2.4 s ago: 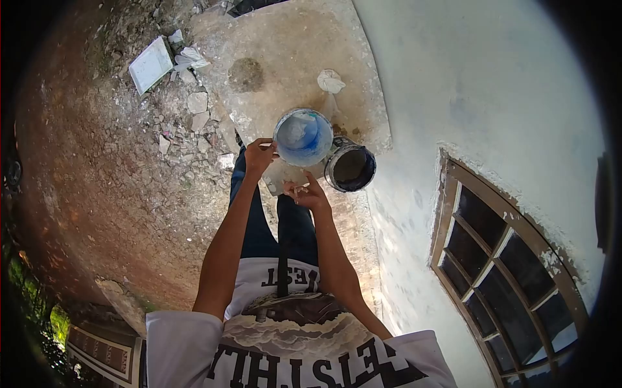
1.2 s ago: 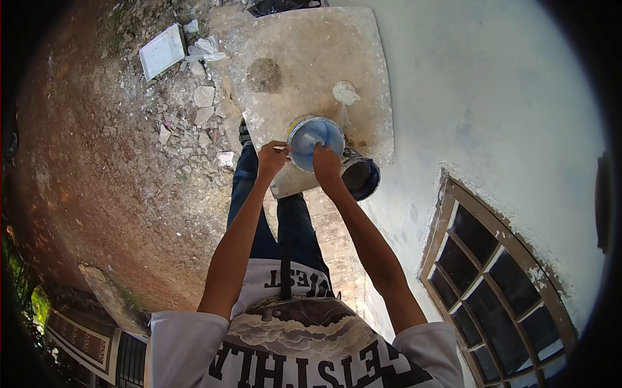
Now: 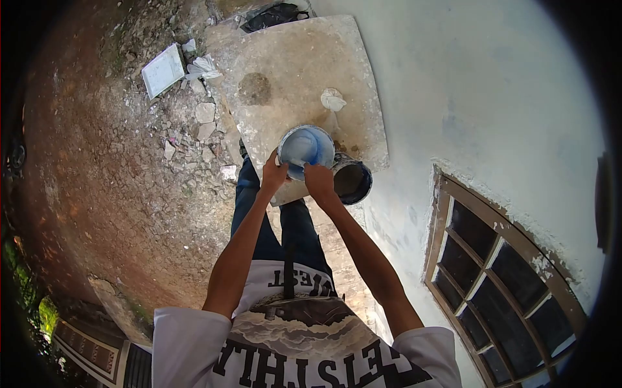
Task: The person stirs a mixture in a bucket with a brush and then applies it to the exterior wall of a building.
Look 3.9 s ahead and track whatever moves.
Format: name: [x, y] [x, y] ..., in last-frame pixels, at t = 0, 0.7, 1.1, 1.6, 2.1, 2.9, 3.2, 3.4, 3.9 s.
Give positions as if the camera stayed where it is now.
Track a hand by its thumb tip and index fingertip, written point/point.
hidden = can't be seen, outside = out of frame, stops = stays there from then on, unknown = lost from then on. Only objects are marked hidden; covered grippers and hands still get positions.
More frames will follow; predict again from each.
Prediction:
light blue paint bucket: [306, 152] [339, 193] [378, 228] [401, 264] [390, 288] [377, 300] [370, 298] [370, 297] [375, 306]
paint-covered brush: [305, 162] [356, 190] [380, 223] [401, 277] [391, 292] [370, 301] [373, 299] [379, 303] [378, 315]
left hand: [286, 165]/[279, 148] [314, 207]/[307, 180] [351, 240]/[355, 211] [387, 268]/[396, 248] [387, 285]/[395, 272] [376, 294]/[384, 287] [369, 292]/[378, 283] [368, 292]/[379, 282] [372, 300]/[379, 293]
right hand: [309, 171]/[309, 169] [354, 208]/[360, 203] [369, 243]/[377, 235] [392, 290]/[396, 285] [381, 299]/[383, 298] [357, 308]/[362, 304] [368, 302]/[367, 300] [375, 306]/[374, 305] [361, 319]/[367, 319]

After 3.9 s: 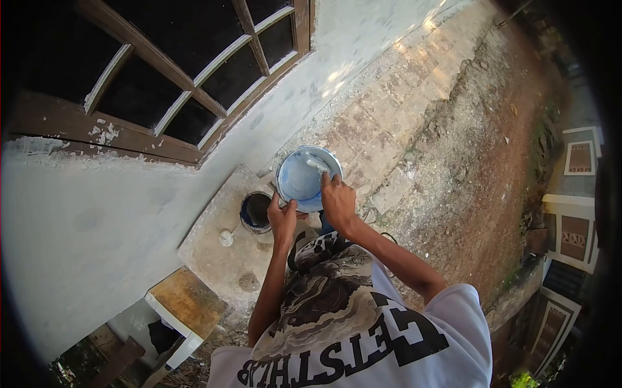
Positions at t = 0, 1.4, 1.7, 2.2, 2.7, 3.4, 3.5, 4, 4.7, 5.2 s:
light blue paint bucket: [309, 178] [308, 175] [306, 176] [306, 173] [308, 172] [299, 169] stops
paint-covered brush: [319, 167] [312, 174] [301, 189] [304, 161] [315, 161] [303, 157] [308, 153] [289, 181] [302, 167] [298, 169]
left hand: [293, 202]/[289, 188] [291, 201]/[285, 185] [291, 201]/[285, 185] [291, 198]/[282, 181] [291, 196]/[284, 180] [284, 195]/[275, 177] [285, 195]/[276, 177] [283, 193]/[275, 175] [283, 194]/[275, 176] [287, 193]/[281, 175]
right hand: [329, 188]/[329, 177] [320, 192]/[320, 186] [307, 196]/[312, 198] [311, 167]/[313, 164] [324, 181]/[324, 170] [308, 167]/[312, 167] [314, 168]/[317, 162] [301, 194]/[298, 185] [309, 183]/[310, 182] [298, 169]/[303, 172]

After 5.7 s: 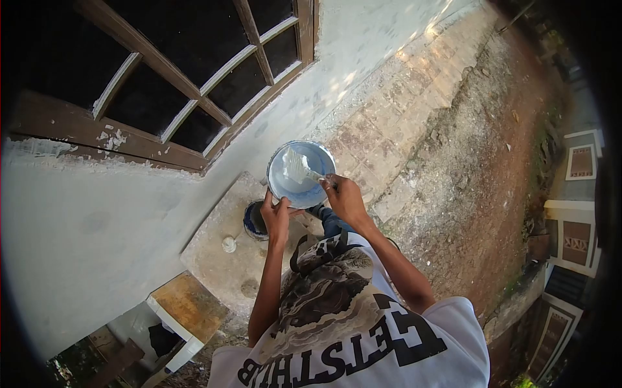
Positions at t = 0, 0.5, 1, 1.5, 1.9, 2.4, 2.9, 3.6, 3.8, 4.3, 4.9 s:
paint-covered brush: [306, 171] [314, 164] [294, 187] [311, 162] [301, 178] [292, 178] [304, 160] [289, 175] [300, 168] [306, 168] [291, 170]
right hand: [324, 183]/[327, 186] [321, 184]/[323, 173] [297, 189]/[304, 190] [320, 177]/[325, 174] [310, 194]/[310, 190] [292, 181]/[296, 180] [313, 177]/[314, 165] [287, 178]/[294, 180] [303, 168]/[307, 176] [315, 186]/[316, 177] [289, 168]/[294, 174]

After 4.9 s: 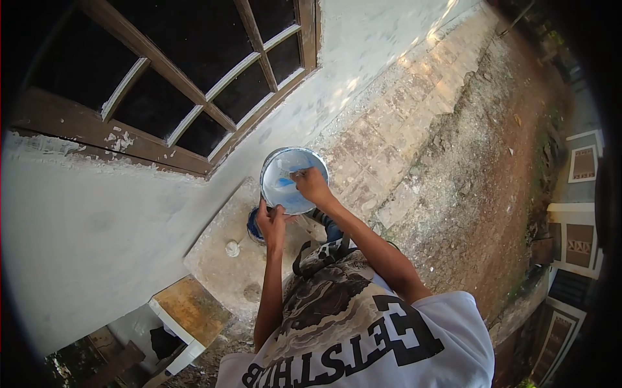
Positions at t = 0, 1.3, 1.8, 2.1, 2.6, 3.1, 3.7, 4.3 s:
light blue paint bucket: [294, 180] [294, 179] [293, 179] [293, 178] [283, 176] [289, 176] [282, 179] [285, 182]
paint-covered brush: [294, 175] [291, 194] [303, 164] [292, 187] [287, 171] [289, 181] [290, 162] [286, 190]
right hand: [292, 173]/[297, 178] [291, 197]/[297, 196] [312, 183]/[312, 171] [299, 203]/[300, 193] [296, 182]/[298, 179] [295, 200]/[296, 190] [296, 179]/[297, 169] [286, 191]/[291, 194]

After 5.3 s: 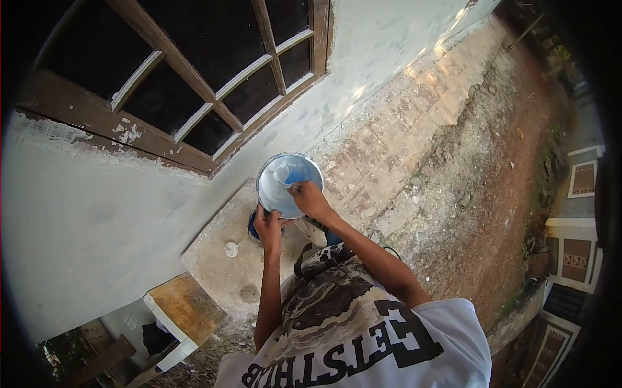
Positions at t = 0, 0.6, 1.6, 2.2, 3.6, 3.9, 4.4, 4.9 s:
paint-covered brush: [290, 184] [290, 179] [286, 190] [285, 173] [299, 190] [295, 201] [297, 188] [291, 178]
right hand: [291, 190]/[295, 193] [294, 196]/[296, 188] [289, 208]/[292, 194] [299, 191]/[293, 177] [305, 197]/[306, 196] [293, 203]/[303, 197] [295, 188]/[294, 188] [319, 197]/[315, 187]

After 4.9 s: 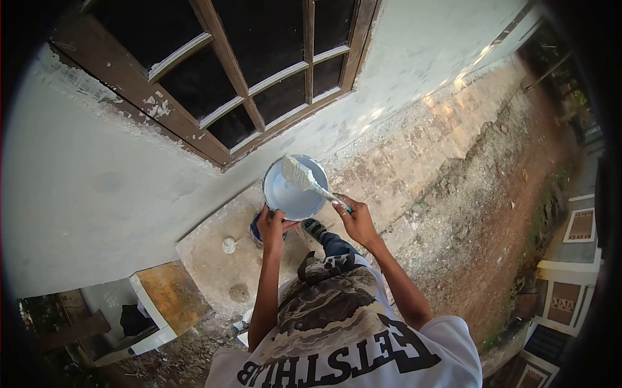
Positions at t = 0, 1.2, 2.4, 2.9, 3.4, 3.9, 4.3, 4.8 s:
paint-covered brush: [311, 183] [310, 192] [313, 195] [301, 178] [296, 180] [294, 186] [294, 188] [288, 188]
left hand: [282, 211]/[278, 199] [280, 212]/[276, 199] [279, 214]/[270, 197] [285, 213]/[280, 198] [279, 212]/[274, 199] [280, 212]/[272, 195] [271, 213]/[265, 196] [273, 214]/[266, 197]
right hand: [335, 206]/[331, 196] [335, 215]/[335, 204] [324, 205]/[333, 210] [301, 195]/[306, 192] [303, 196]/[307, 193] [297, 203]/[296, 192] [307, 203]/[301, 189] [298, 201]/[295, 191]

